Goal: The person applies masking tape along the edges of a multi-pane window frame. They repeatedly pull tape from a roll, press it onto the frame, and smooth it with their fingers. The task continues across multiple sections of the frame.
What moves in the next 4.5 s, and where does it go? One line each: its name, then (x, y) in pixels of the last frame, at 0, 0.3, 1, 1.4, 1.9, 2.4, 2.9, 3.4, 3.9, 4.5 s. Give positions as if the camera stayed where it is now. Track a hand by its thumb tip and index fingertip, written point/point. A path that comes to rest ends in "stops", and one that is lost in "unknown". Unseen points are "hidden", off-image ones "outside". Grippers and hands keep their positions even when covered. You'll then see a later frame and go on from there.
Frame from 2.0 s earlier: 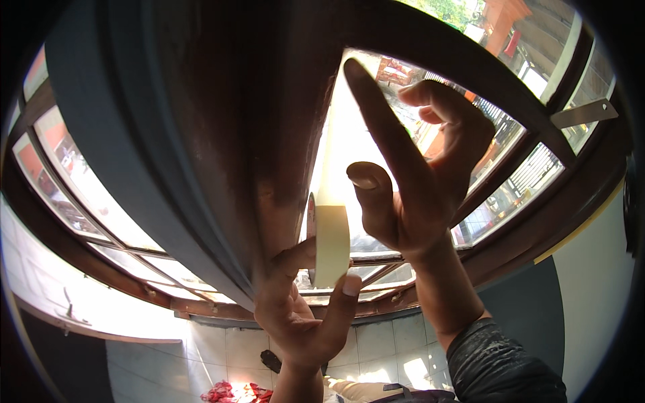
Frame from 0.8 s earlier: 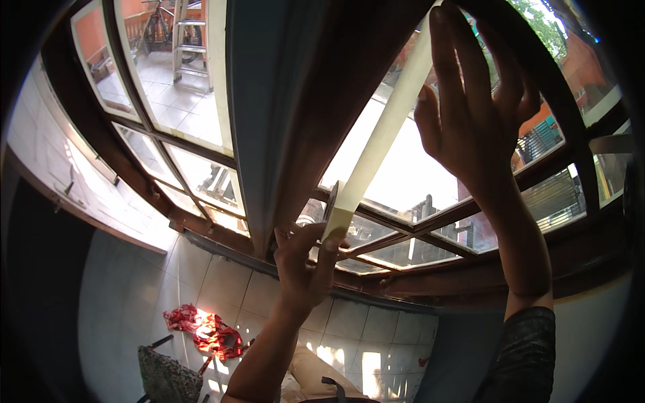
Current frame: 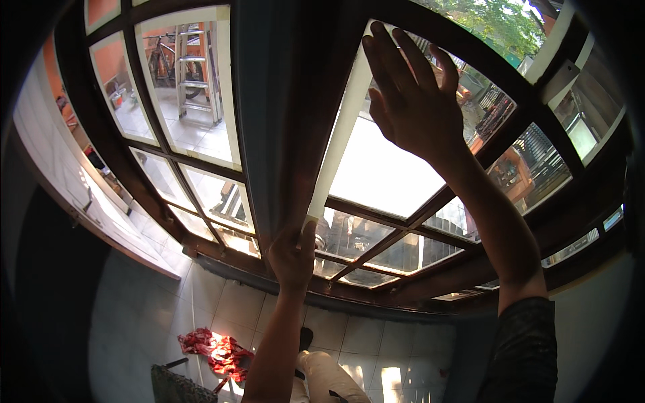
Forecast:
roll of masking tape: (313, 232) (315, 229) (316, 223) (315, 225) (317, 225) (311, 254) (307, 252) (312, 259) (316, 265) (326, 235)
left hand: (311, 224)/(311, 233) (310, 218)/(310, 230) (308, 210)/(312, 224) (306, 212)/(309, 228) (309, 215)/(309, 221) (296, 246)/(301, 256) (291, 246)/(296, 253) (293, 305)/(295, 309) (298, 260)/(301, 266) (312, 223)/(317, 228)
right hand: (375, 89)/(365, 43) (379, 89)/(364, 49) (382, 88)/(366, 50) (384, 94)/(365, 54) (399, 102)/(363, 68) unknown

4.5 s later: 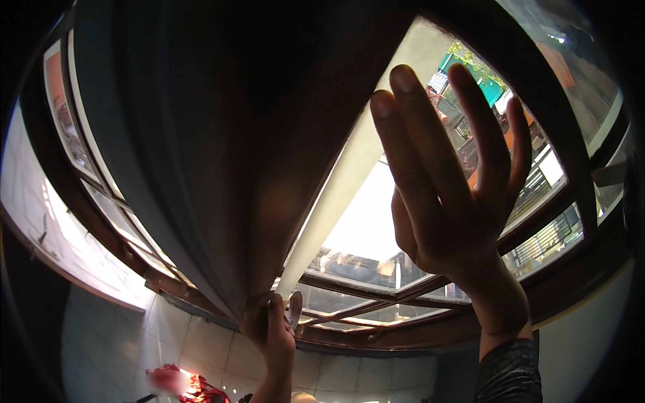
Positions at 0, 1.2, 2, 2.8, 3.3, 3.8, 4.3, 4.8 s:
roll of masking tape: (293, 311) (296, 302) stops
left hand: (276, 298)/(281, 303) (283, 288)/(283, 285) (285, 280)/(285, 282) (286, 278)/(287, 280) (283, 276)/(282, 276) stops
right hand: (418, 159)/(374, 102) (418, 155)/(363, 140) (444, 154)/(383, 145) (420, 178)/(361, 172) (345, 229)/(310, 211) (393, 203)/(331, 182) (337, 250)/(309, 231) (323, 270)/(298, 253)

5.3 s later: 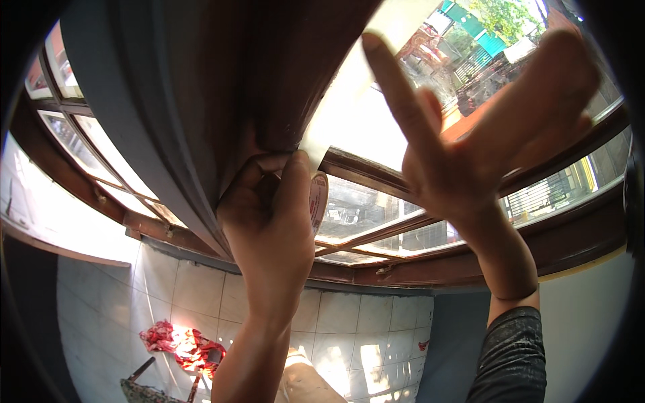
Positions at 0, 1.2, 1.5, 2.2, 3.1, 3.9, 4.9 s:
roll of masking tape: (316, 203) (297, 207) (304, 213) (300, 204) (302, 221) (293, 209) (295, 215)
left hand: (302, 158)/(303, 162) (307, 226)/(277, 173) (309, 227)/(270, 169) (312, 227)/(280, 172) (311, 258)/(283, 196) (305, 242)/(280, 180) (303, 219)/(284, 179)
right hand: (416, 120)/(385, 99) (315, 200)/(315, 144) (301, 211)/(319, 145) (292, 221)/(313, 144) (301, 196)/(322, 153) (327, 184)/(319, 149) (301, 195)/(314, 156)

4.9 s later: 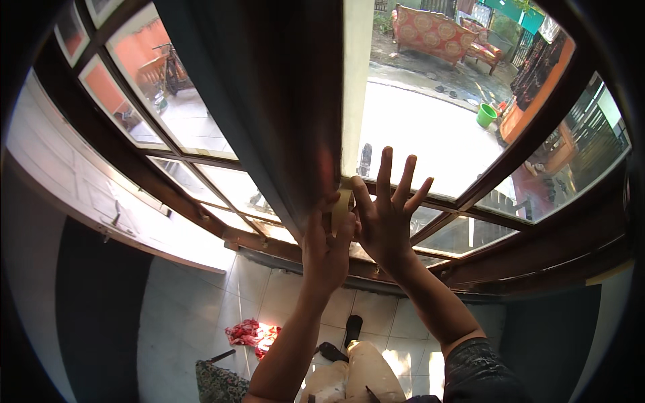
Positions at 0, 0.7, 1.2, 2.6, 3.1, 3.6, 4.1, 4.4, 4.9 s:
metal cutter blade: hidden hidden hidden (521, 213) (496, 252) (435, 280) (384, 215) (352, 178) (347, 180)
left hand: (346, 214)/(337, 194) (331, 212)/(321, 192) (340, 214)/(332, 196) (389, 277)/(377, 225) (466, 281)/(461, 268) (406, 288)/(402, 299) (366, 246)/(352, 244) (339, 217)/(325, 209) (352, 214)/(345, 217)

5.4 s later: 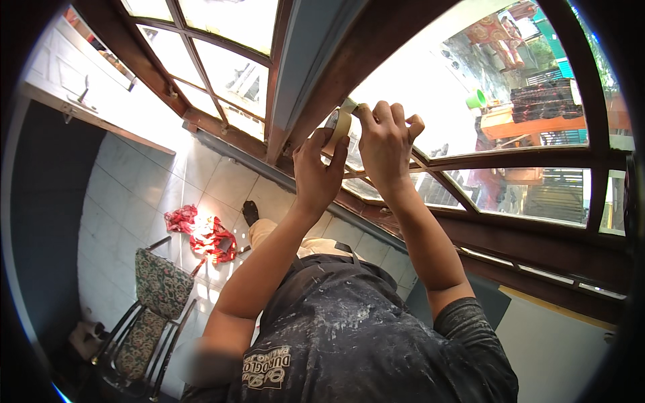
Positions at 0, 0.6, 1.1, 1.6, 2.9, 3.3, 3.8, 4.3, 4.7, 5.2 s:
roll of masking tape: (336, 131) (336, 131) (337, 132) (329, 134) (301, 220) (281, 206) (292, 205) (295, 205) (295, 207) (315, 221)
metal cutter blade: (355, 110) (356, 110) (360, 113) (398, 168) (591, 181) (596, 175) (597, 172) (596, 173) hidden hidden
left hand: (346, 139)/(337, 137) (345, 139)/(337, 138) (345, 139)/(337, 139) (336, 143)/(333, 148) (307, 223)/(303, 224) (285, 210)/(280, 211) (296, 209)/(292, 209) (300, 209)/(296, 209) (301, 213)/(298, 211) (321, 228)/(316, 225)
right hand: (369, 126)/(364, 111) (371, 129)/(368, 113) (377, 133)/(373, 125) (402, 182)/(403, 178) (572, 186)/(584, 187) (582, 185)/(592, 180) (580, 187)/(593, 182) (577, 186)/(590, 182) (573, 186)/(584, 184) (577, 192)/(599, 193)

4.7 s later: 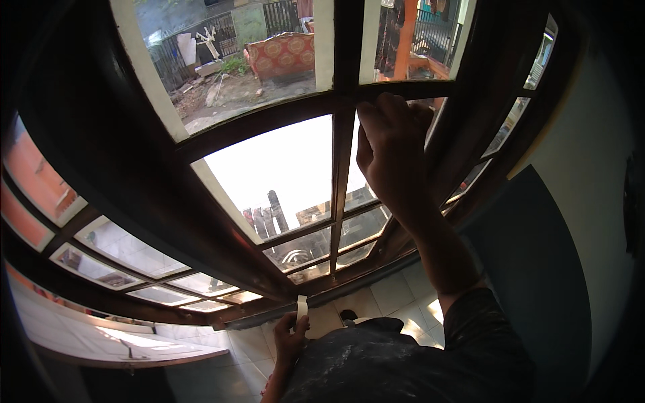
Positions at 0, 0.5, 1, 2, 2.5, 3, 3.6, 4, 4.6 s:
roll of masking tape: (300, 317) (315, 315) (329, 275) (358, 273) (372, 248) (335, 224) (355, 198) (356, 186) (360, 182)
left hand: (306, 317)/(305, 318) (320, 315)/(319, 315) (346, 296)/(335, 289) (355, 257)/(350, 246) (352, 229)/(347, 227) (322, 164)/(319, 165) (326, 135)/(319, 131) (326, 125)/(317, 120) (327, 121)/(318, 118)
right hand: (365, 134)/(360, 126) (369, 133)/(374, 108) (345, 278)/(340, 258) (358, 246)/(356, 251) (359, 269)/(367, 213) (347, 254)/(346, 206) (344, 227)/(348, 206) (345, 216)/(350, 196) (348, 212)/(355, 188)

